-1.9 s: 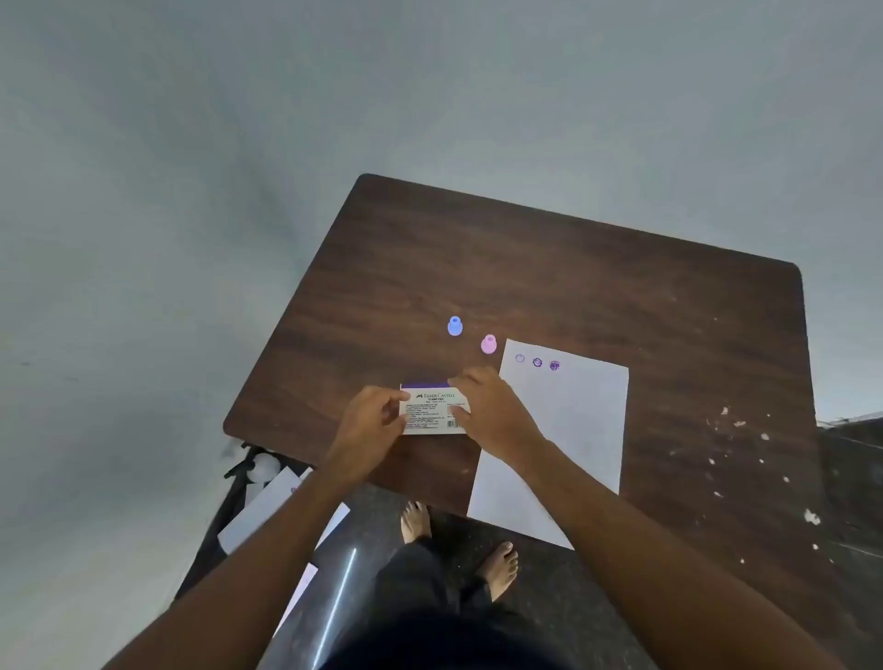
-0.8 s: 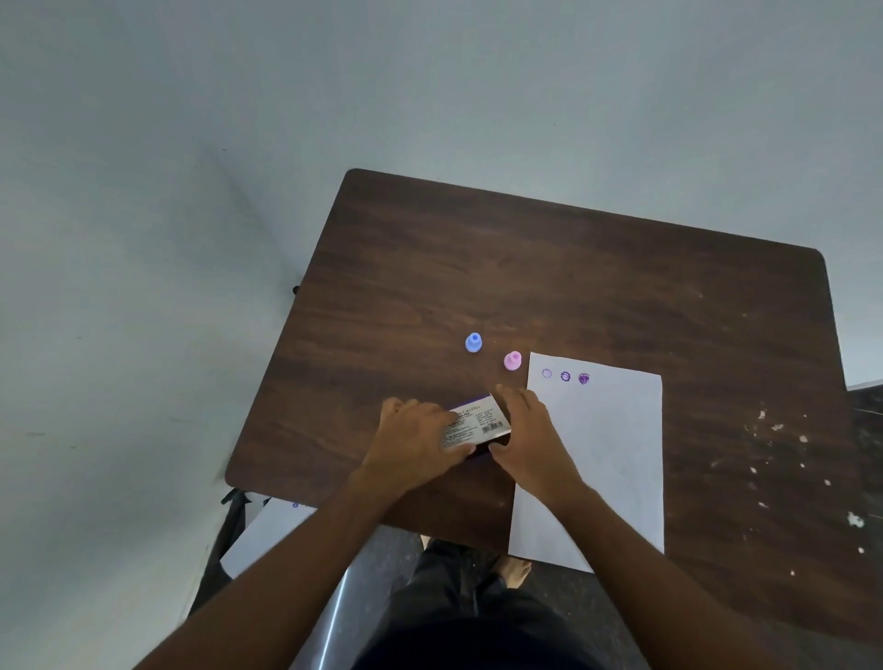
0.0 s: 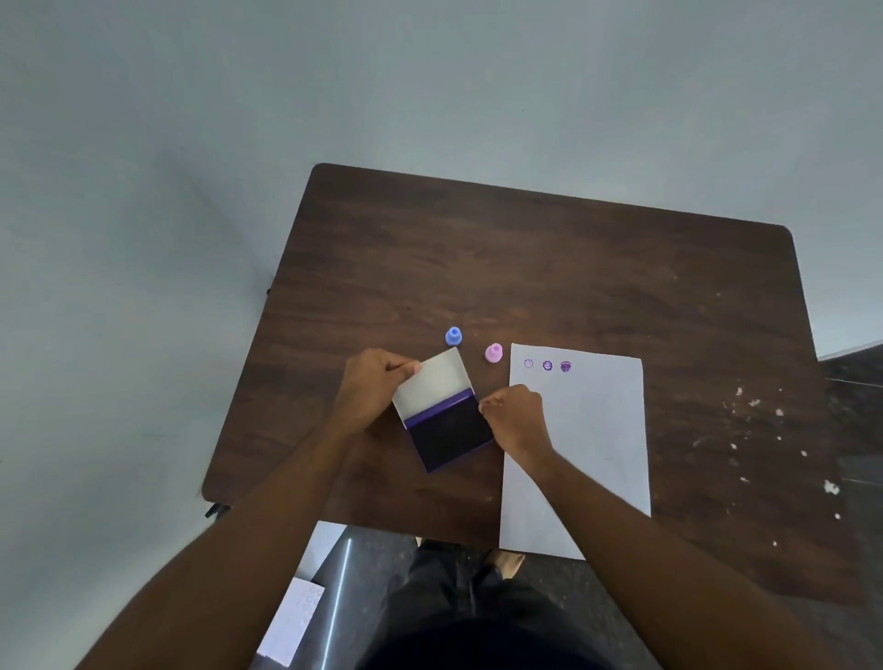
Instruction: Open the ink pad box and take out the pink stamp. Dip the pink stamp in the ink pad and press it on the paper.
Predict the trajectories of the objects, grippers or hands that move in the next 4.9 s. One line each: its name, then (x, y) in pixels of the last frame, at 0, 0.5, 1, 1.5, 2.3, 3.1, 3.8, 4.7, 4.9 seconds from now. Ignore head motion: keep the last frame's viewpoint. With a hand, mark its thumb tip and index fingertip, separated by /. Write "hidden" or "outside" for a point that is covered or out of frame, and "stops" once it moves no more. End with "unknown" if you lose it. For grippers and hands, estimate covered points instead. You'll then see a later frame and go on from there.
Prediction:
pink stamp: (494, 352) (494, 352) (493, 353) (491, 344) (456, 353) (466, 345) (486, 338) (469, 341) (466, 344)
blue stamp cap with yellow sticker: hidden hidden hidden (479, 347) (443, 357) (424, 351) hidden hidden hidden
left hand: (419, 364)/(417, 364) (414, 363)/(410, 364) (446, 362)/(445, 362) (457, 360)/(446, 344) (450, 365)/(435, 343) (431, 355)/(425, 345) (457, 370)/(466, 384) (485, 355)/(458, 326) (475, 357)/(452, 333)
right hand: (487, 398)/(491, 407) (485, 401)/(485, 412) (484, 352)/(494, 347) (489, 340)/(489, 340) (459, 343)/(441, 338) (474, 337)/(457, 335) (495, 324)/(466, 331) (474, 325)/(448, 338) (476, 329)/(449, 337)

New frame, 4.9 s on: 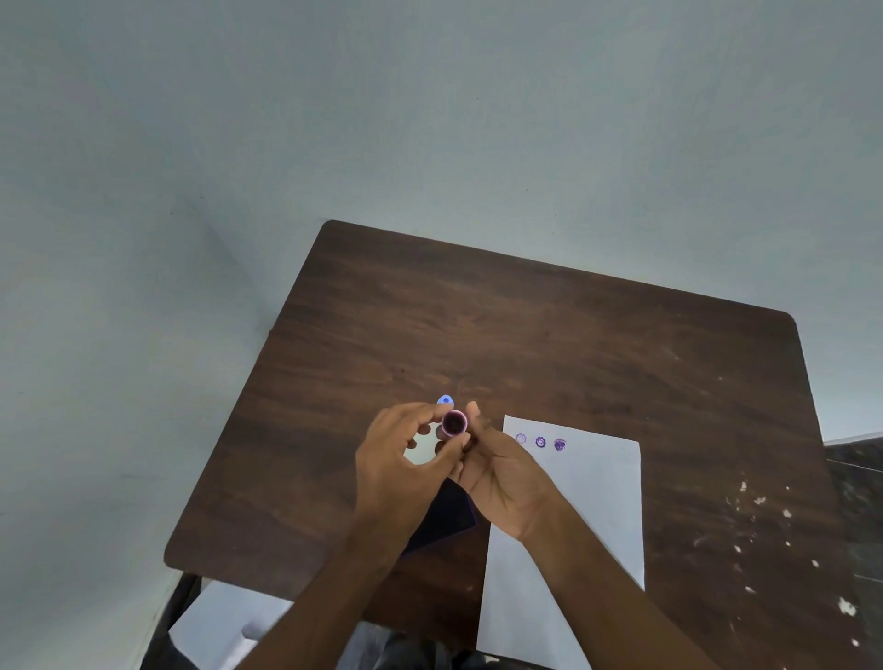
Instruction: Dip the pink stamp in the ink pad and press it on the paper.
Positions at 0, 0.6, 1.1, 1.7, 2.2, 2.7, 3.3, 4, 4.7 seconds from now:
purple ink pad box with white lid: (437, 490) (437, 490) (437, 490) (421, 488) stops
pink stamp: (454, 423) (444, 427) (454, 437) (450, 485) (439, 507) (431, 512) (430, 509) (429, 510) (440, 505)
left hand: (461, 441)/(439, 412) (451, 446)/(433, 415) (458, 456)/(443, 426) (394, 487)/(400, 475) (398, 488)/(400, 481) (409, 477)/(402, 466) (415, 478)/(414, 472) (414, 478)/(411, 472) (418, 482)/(416, 478)
right hand: (464, 410)/(437, 413) (453, 428)/(431, 419) (461, 440)/(440, 428) (448, 478)/(446, 479) (437, 502)/(446, 490) (426, 515)/(434, 496) (425, 523)/(431, 503) (423, 522)/(429, 497) (435, 501)/(439, 508)

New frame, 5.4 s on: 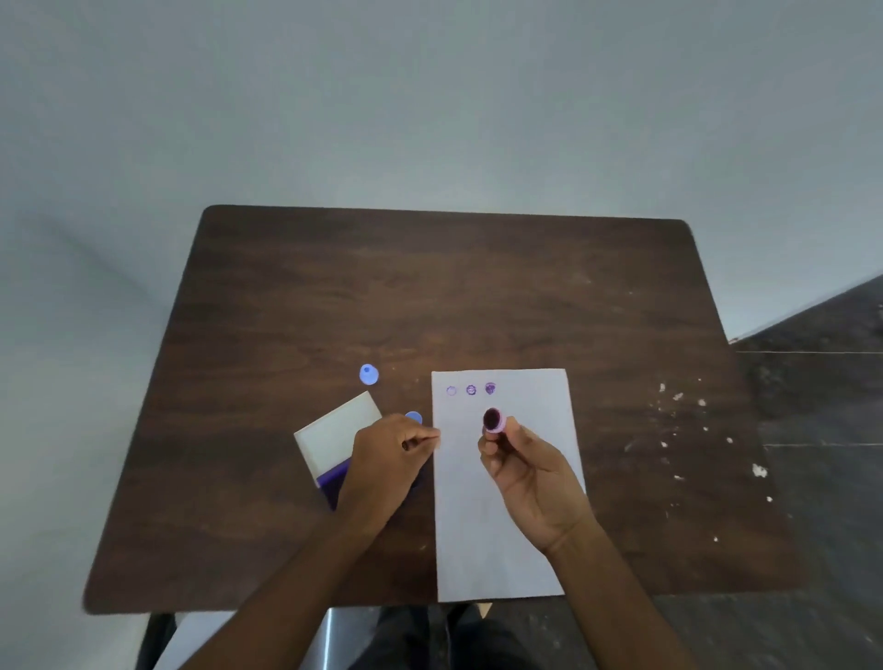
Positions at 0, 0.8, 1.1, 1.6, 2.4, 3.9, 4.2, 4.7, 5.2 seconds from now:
pink stamp: (495, 420) (515, 389) (513, 387) (516, 384) (514, 385) (513, 382) (513, 383) (565, 391) (541, 390)
left hand: (433, 432)/(429, 427) (494, 410)/(471, 369) (503, 402)/(481, 363) (502, 400)/(485, 369) (504, 400)/(484, 368) (502, 404)/(480, 379) (503, 397)/(478, 377) (504, 402)/(486, 362) (486, 403)/(473, 370)
right hand: (507, 426)/(492, 409) (504, 390)/(512, 388) (505, 386)/(513, 386) (505, 383)/(513, 382) (503, 384)/(513, 383) (504, 378)/(512, 387) (504, 375)/(513, 383) (563, 386)/(556, 391) (545, 388)/(534, 387)

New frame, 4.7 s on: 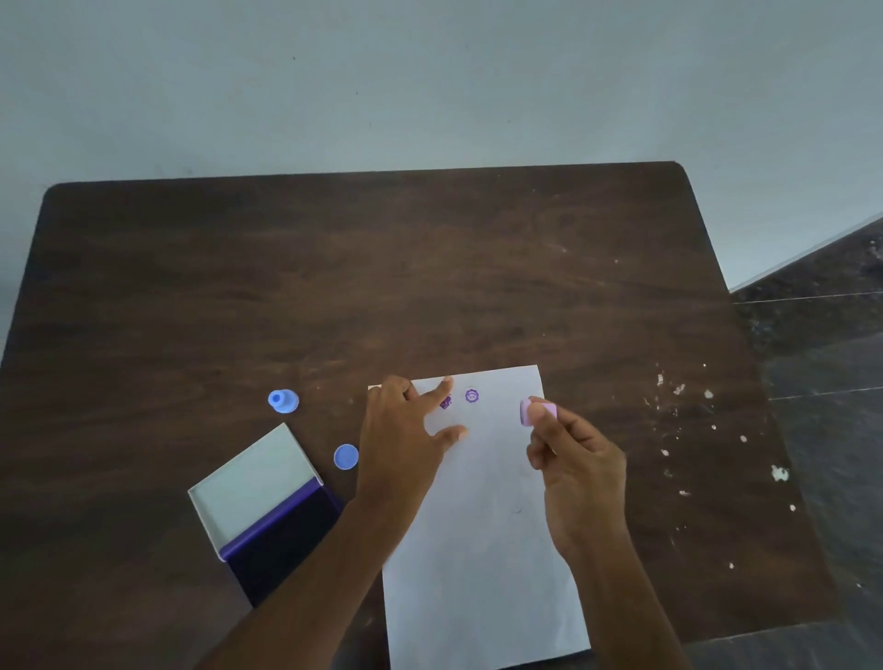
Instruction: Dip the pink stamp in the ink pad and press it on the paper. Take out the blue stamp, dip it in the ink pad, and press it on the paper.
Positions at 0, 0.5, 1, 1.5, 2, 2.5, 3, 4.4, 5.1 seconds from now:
pink stamp: (538, 412) (506, 414) (450, 426) (378, 433) (376, 428) (388, 426) (379, 436) (354, 437) (340, 414)
blue stamp cap with yellow sticker: (346, 457) (346, 457) (346, 457) (346, 457) (346, 457) (344, 458) (299, 446) (338, 438) hidden
left hand: (463, 419)/(439, 369) (437, 430)/(418, 387) (365, 482)/(347, 449) (320, 491)/(294, 471) (344, 463)/(314, 438) (358, 450)/(334, 431) (322, 431)/(310, 420) (347, 453)/(334, 411) (264, 457)/(237, 426)
right hand: (535, 408)/(526, 409) (511, 411)/(496, 408) (456, 423)/(444, 418) (387, 423)/(374, 419) (378, 434)/(353, 423) (392, 430)/(365, 422) (385, 435)/(371, 422) (361, 431)/(338, 424) (332, 406)/(337, 400)

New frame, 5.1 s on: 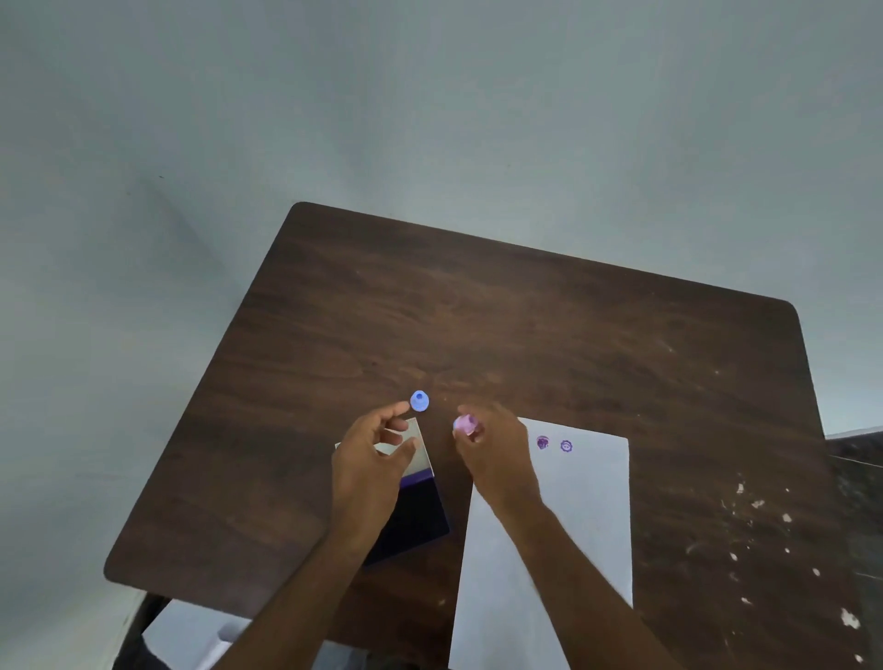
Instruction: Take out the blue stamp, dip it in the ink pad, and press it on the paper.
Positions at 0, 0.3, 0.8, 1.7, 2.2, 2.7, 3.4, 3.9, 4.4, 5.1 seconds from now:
blue stamp: (419, 401) (419, 401) (419, 401) (440, 393) (446, 392) (454, 389) (457, 395) (462, 394) (451, 420) (404, 517)
left hand: (417, 436)/(407, 406) (414, 441)/(402, 410) (404, 416)/(389, 386) (438, 406)/(425, 372) (445, 407)/(427, 374) (434, 398)/(423, 369) (418, 381)/(421, 391) (430, 398)/(427, 404) (406, 410)/(412, 400) (377, 478)/(384, 472)
right hand: (464, 416)/(464, 413) (444, 429)/(454, 404) (417, 390)/(432, 363) (442, 381)/(427, 386) (450, 377)/(427, 376) (464, 384)/(443, 377) (464, 378)/(431, 383) (467, 381)/(439, 382) (463, 412)/(445, 405) (391, 516)/(412, 502)

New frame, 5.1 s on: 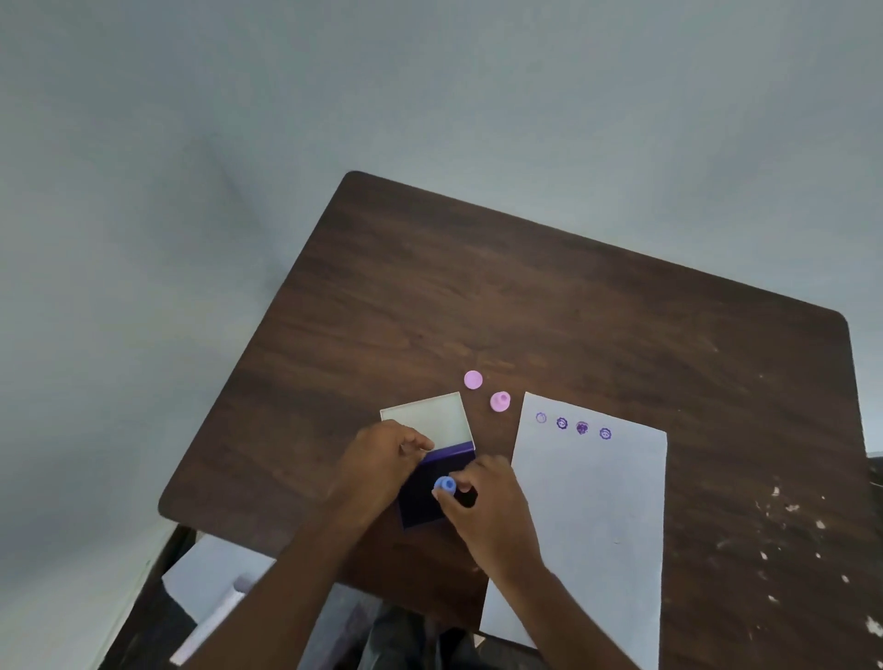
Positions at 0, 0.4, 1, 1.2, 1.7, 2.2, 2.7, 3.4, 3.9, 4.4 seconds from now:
blue stamp: (446, 485) (441, 482) (441, 482) (440, 483) (440, 482) (441, 482) (567, 444) (637, 433) (635, 441) (634, 441)
left hand: (421, 445)/(427, 441) (422, 451)/(432, 455) (426, 452)/(424, 443) (428, 454)/(412, 444) (425, 449)/(416, 440) (424, 450)/(424, 443) (506, 439)/(509, 434) (613, 445)/(597, 416) (617, 449)/(614, 415) (617, 448)/(607, 421)
right hand: (436, 482)/(454, 472) (428, 481)/(446, 468) (429, 478)/(444, 471) (427, 479)/(444, 473) (428, 482)/(444, 472) (428, 481)/(446, 471) (576, 440)/(551, 439) (623, 431)/(638, 440) (627, 438)/(634, 441) (623, 440)/(633, 443)

